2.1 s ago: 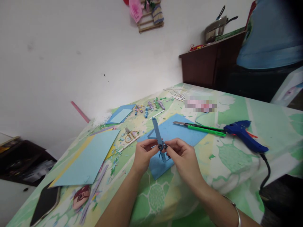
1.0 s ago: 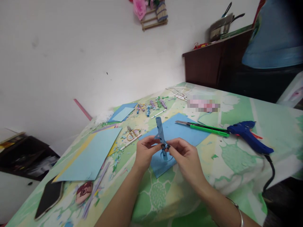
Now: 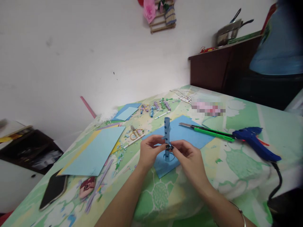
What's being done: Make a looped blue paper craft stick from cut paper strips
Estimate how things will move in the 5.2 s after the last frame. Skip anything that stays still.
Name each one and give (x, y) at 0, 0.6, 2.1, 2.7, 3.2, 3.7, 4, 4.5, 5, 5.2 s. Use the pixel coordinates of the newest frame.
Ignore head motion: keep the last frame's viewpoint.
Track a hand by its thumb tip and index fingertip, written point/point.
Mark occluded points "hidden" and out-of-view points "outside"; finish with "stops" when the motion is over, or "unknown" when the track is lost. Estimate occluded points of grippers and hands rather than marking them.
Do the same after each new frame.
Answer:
blue dotted paper stick with loops: (167, 139) (164, 138) (159, 133) (161, 132) (161, 133) (171, 127) (170, 127) (172, 126) (163, 123) (162, 122)
left hand: (169, 146)/(164, 138) (167, 143)/(160, 134) (167, 141)/(162, 139) (167, 141)/(164, 139) (167, 141)/(164, 137) (176, 149)/(175, 143) (176, 147)/(175, 143) (176, 147)/(175, 144) (168, 140)/(171, 141) (168, 140)/(171, 140)
right hand: (171, 147)/(170, 146) (174, 147)/(171, 144) (176, 149)/(174, 146) (172, 153)/(174, 149) (172, 152)/(172, 148) (176, 148)/(177, 144) (177, 148)/(177, 145) (178, 148)/(177, 146) (205, 149)/(205, 141) (241, 144)/(260, 138)

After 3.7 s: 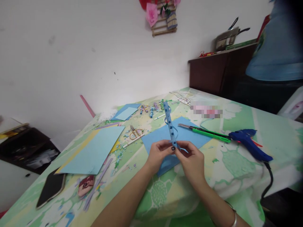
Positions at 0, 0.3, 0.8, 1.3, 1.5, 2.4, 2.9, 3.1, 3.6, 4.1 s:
blue dotted paper stick with loops: (170, 127) (170, 127) (171, 126) (162, 123) (162, 122) (163, 123) (162, 122) (161, 123) (171, 126) (173, 126)
blue hot glue gun: (247, 141) (247, 141) (247, 141) (247, 141) (246, 140) (206, 140) (182, 141) (182, 143) (188, 134) (190, 134)
left hand: (175, 149)/(174, 143) (175, 146)/(175, 143) (175, 146)/(174, 144) (167, 140)/(170, 140) (168, 139)/(171, 140) (170, 142)/(172, 140) (170, 143)/(170, 141) (170, 143)/(170, 141) (175, 148)/(175, 146) (176, 148)/(179, 146)
right hand: (175, 147)/(176, 144) (176, 148)/(176, 144) (177, 148)/(176, 146) (202, 148)/(203, 141) (236, 145)/(254, 140) unknown

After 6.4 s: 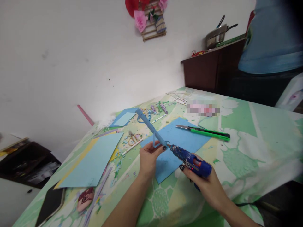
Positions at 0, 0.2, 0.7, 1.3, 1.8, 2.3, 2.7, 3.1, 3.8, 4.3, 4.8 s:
blue hot glue gun: (190, 160) (190, 160) (190, 161) (206, 161) (239, 131) (240, 137) stops
left hand: (166, 148)/(162, 141) (167, 148)/(163, 141) (167, 148)/(162, 142) (166, 147)/(161, 141) (166, 147)/(162, 141) (167, 148)/(163, 142) (167, 148)/(163, 143) (167, 149)/(162, 143) (168, 150)/(163, 146) (169, 152)/(164, 146) (169, 153)/(167, 146)
right hand: (182, 166)/(183, 163) (183, 167)/(183, 162) (183, 168)/(182, 163) (194, 165)/(194, 163) (233, 137)/(243, 136) (184, 153)/(185, 144) (176, 154)/(171, 150) (174, 157)/(167, 153) (175, 157)/(169, 154) (176, 157)/(171, 150) (176, 158)/(172, 151)

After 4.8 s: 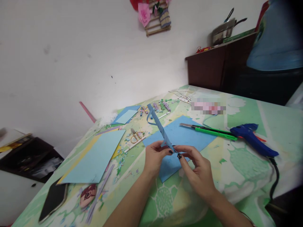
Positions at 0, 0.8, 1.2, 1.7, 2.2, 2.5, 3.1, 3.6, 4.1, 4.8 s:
blue dotted paper stick with loops: (161, 127) (157, 129) (153, 132) (154, 131) (158, 133) (158, 133) (163, 131) (169, 130) (170, 129) (163, 139)
left hand: (173, 151)/(171, 144) (173, 150)/(170, 146) (171, 150)/(170, 147) (172, 151)/(170, 148) (175, 154)/(173, 150) (176, 155)/(172, 151) (178, 152)/(175, 149) (174, 151)/(170, 147) (175, 152)/(169, 146) (164, 144)/(162, 139)
right hand: (181, 157)/(177, 150) (179, 161)/(177, 153) (180, 162)/(172, 158) (179, 164)/(174, 155) (184, 157)/(177, 152) (183, 157)/(175, 153) (184, 147)/(179, 142) (172, 138)/(172, 135) (171, 134)/(171, 132) (165, 145)/(164, 142)

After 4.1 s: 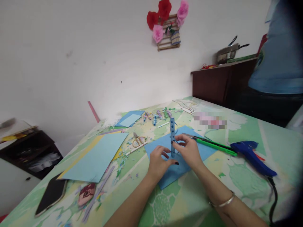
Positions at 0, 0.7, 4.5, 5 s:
blue dotted paper stick with loops: (173, 137) (165, 146) (146, 130) (150, 134)
left hand: (176, 160)/(170, 154) (166, 151)/(165, 146) (150, 136)/(144, 135) (154, 139)/(147, 140)
right hand: (173, 142)/(174, 140) (167, 152)/(166, 149) unknown

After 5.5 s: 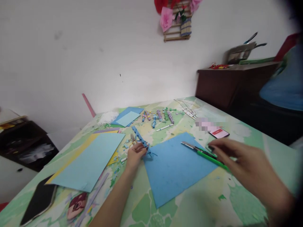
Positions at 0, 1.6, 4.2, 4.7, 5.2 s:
blue dotted paper stick with loops: (142, 141) (103, 140) (141, 155) stops
small gold-handled scissors: (134, 139) (134, 139) (166, 144) (168, 145) (168, 146)
left hand: (148, 149)/(145, 144) (109, 145)/(107, 144) unknown
right hand: (214, 154)/(211, 152) (170, 147)/(171, 145) (164, 146)/(164, 146) (165, 146)/(165, 146) (166, 148)/(166, 147)

